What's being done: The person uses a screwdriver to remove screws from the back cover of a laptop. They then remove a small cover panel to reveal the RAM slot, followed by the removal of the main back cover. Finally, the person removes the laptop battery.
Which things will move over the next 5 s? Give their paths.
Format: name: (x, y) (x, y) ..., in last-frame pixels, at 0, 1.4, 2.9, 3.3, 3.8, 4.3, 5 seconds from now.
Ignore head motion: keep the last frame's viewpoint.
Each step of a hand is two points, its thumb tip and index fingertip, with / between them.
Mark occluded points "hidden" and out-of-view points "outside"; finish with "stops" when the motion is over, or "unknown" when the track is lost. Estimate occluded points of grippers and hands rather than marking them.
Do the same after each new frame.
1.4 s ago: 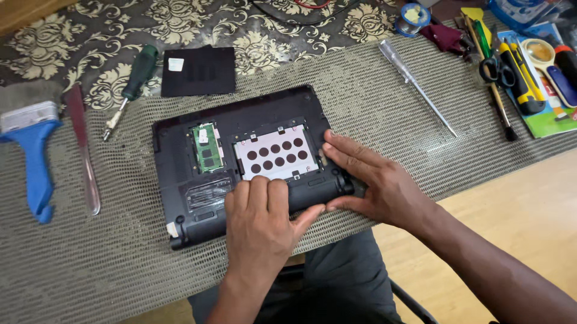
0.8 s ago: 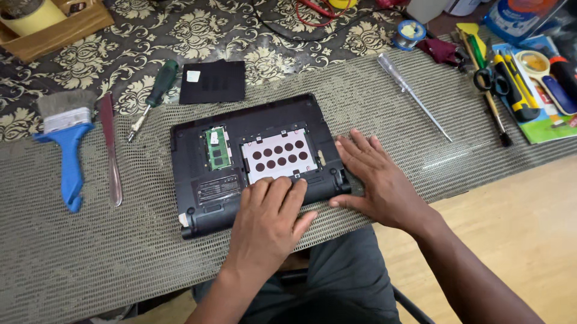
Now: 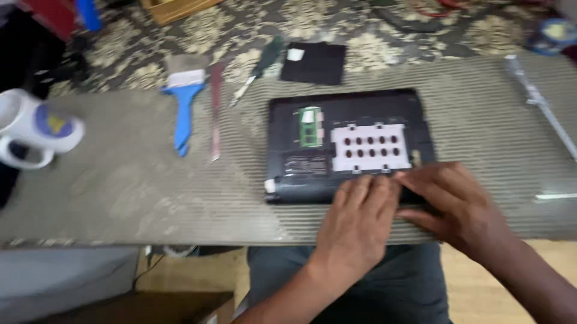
left hand: (392, 213)/(395, 181) (300, 193)/(295, 185) (354, 204)/(303, 188) (355, 204)/(312, 186) (367, 201)/(323, 188) (374, 206)/(325, 183) (387, 189)/(342, 186)
right hand: (399, 219)/(400, 176) (395, 213)/(400, 179) (379, 169)/(391, 177) (383, 171)/(392, 180) (391, 177)/(391, 176) (410, 202)/(431, 170) (389, 211)/(407, 174)

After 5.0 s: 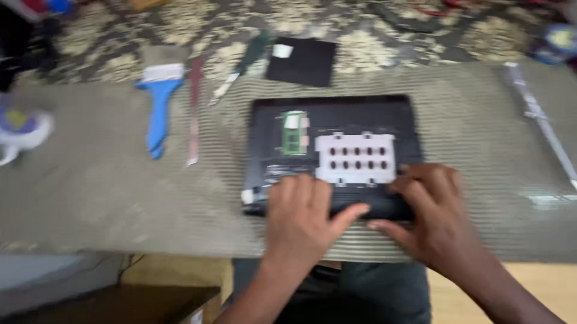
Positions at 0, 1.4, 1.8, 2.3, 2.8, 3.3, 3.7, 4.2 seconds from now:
black laptop: (334, 155) (326, 158) (326, 157) (328, 157) (329, 158) (331, 157) (323, 161) (326, 156)
long black laptop battery: (335, 203) (337, 210) (328, 212) (322, 214) (328, 213) (323, 211) (327, 213) (330, 210)
left hand: (369, 207)/(321, 201) (375, 226)/(326, 205) (397, 244)/(343, 211) (427, 227)/(376, 199) (425, 220)/(368, 198) (430, 228)/(380, 198) (432, 229)/(378, 204) (404, 225)/(368, 204)
right hand: (370, 229)/(392, 189) (382, 225)/(380, 197) (385, 228)/(384, 203) (404, 206)/(407, 207) (413, 221)/(381, 203) (417, 142)/(387, 114) (374, 121)/(370, 100) (379, 117)/(371, 95)

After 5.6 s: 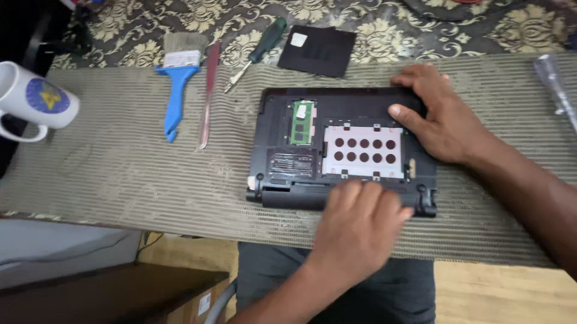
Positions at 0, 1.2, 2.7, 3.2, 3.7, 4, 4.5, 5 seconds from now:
black laptop: (344, 146) (338, 143) (345, 143) (343, 142) (347, 141) (347, 141) (296, 141) (297, 132)
metal table knife: (209, 95) hidden hidden (269, 129) (364, 138) (380, 144) hidden hidden
left hand: (412, 211)/(385, 216) (254, 65)/(250, 47) unknown
right hand: (395, 109)/(392, 81) (397, 218)/(404, 168) (409, 210)/(387, 194) (401, 213)/(393, 197) (399, 217)/(390, 196) stops

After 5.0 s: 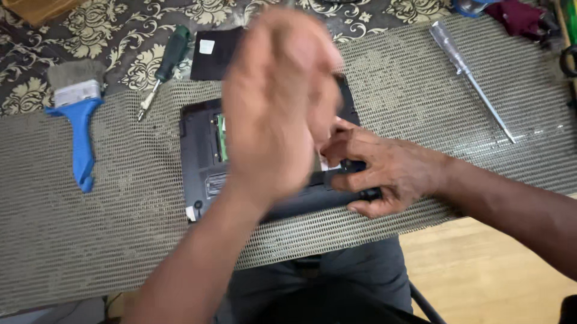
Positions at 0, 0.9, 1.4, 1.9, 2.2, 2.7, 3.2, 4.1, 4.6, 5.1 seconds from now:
black laptop: (222, 151) (225, 156) (268, 151) (263, 155) (263, 155) (263, 155) (263, 154) (267, 148) (261, 152) (266, 157)
long black laptop battery: (288, 206) (288, 206) (284, 210) (277, 209) (285, 235) (260, 272) (37, 212) (37, 217) stops
metal table knife: hidden hidden (118, 133) (125, 206) stops
left hand: (301, 44)/(321, 52) (284, 59)/(323, 71) outside (171, 248)/(179, 242) (192, 264)/(186, 233) (216, 302)/(206, 281) (62, 245)/(23, 227) (216, 214)/(202, 177) (202, 216)/(178, 196) (205, 219)/(180, 198)
right hand: (351, 208)/(332, 189) (351, 215)/(329, 185) (347, 230)/(326, 182) (296, 226)/(301, 194) (298, 247)/(312, 229) (317, 284)/(310, 281) (356, 188)/(364, 163) (357, 195)/(352, 148) (384, 196)/(375, 175) (343, 197)/(370, 141)

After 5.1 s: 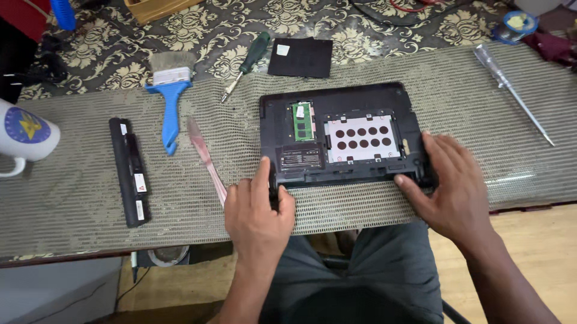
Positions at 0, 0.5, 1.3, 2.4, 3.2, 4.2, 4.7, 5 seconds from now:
black laptop: (341, 135) (338, 147) (335, 157) (344, 153) (344, 150) (339, 149) (336, 154) (332, 157)
left hand: (278, 186)/(265, 162) (292, 203)/(288, 191) (304, 227)/(286, 227) (294, 227)/(295, 223) (301, 225)/(277, 197) (276, 218)/(280, 204) (278, 216)/(277, 221) (270, 211)/(273, 204)
right hand: (399, 180)/(425, 133) (413, 181)/(428, 136) (427, 179)/(439, 158) (440, 185)/(446, 191) (458, 189)/(452, 182) (461, 195)/(447, 185) (456, 189)/(446, 181) (458, 187)/(445, 181)

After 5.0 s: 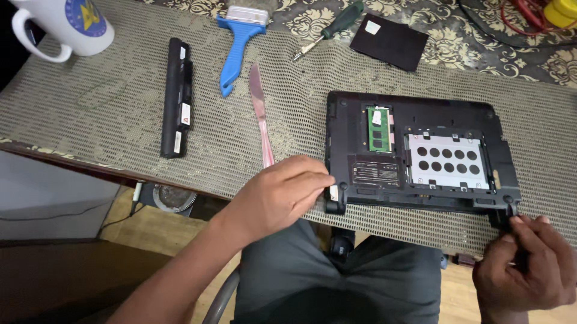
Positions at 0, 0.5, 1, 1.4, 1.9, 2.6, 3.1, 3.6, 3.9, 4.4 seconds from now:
left hand: (323, 187)/(333, 180) (321, 194)/(318, 195) (328, 200)/(325, 200) (331, 197)/(328, 198) (326, 198)/(330, 202) (318, 195)/(323, 193) (325, 197)/(334, 196) (329, 188)/(329, 192) (306, 195)/(327, 191) (315, 175)/(324, 169)
right hand: (528, 232)/(516, 220) (521, 237)/(517, 221) (526, 232)/(514, 219) (523, 233)/(517, 220) (521, 236)/(517, 221) (513, 237)/(518, 223) (520, 230)/(517, 217) stops

